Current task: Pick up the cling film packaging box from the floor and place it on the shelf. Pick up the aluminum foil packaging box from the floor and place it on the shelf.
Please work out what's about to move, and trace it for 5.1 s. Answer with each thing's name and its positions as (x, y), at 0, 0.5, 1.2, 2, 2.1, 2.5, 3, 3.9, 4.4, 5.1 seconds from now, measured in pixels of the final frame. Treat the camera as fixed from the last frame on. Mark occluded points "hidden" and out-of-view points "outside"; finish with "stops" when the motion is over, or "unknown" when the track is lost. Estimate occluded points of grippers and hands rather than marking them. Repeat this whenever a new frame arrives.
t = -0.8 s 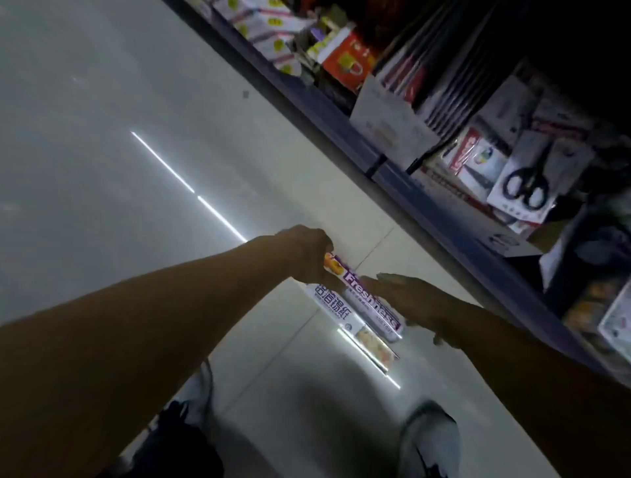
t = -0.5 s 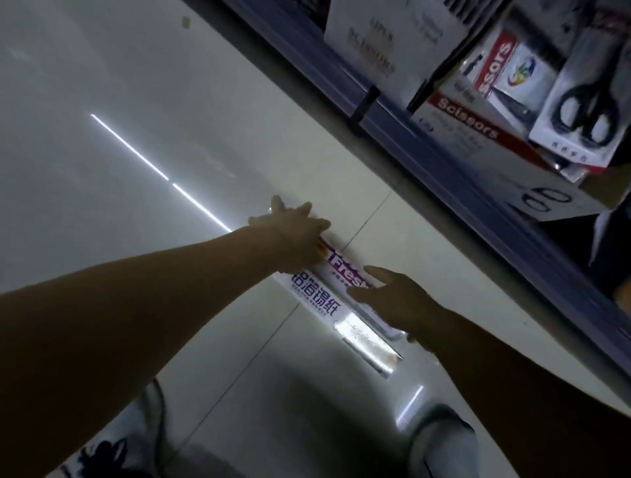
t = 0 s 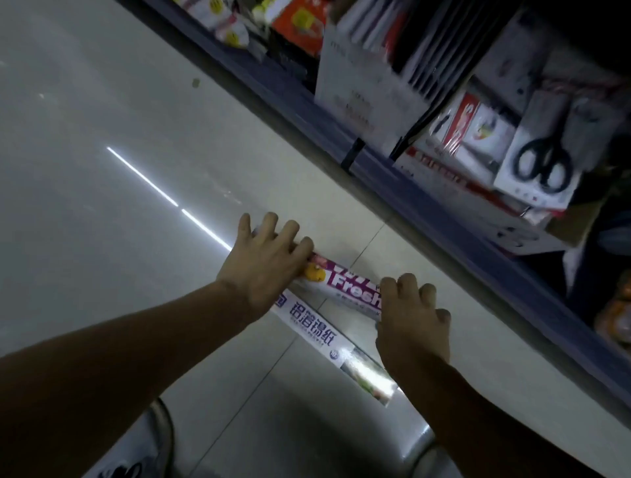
white aluminum foil box: (320, 333) (320, 333) (320, 333) (320, 333) (320, 333) (320, 333) (320, 333) (320, 333) (320, 333) (298, 316)

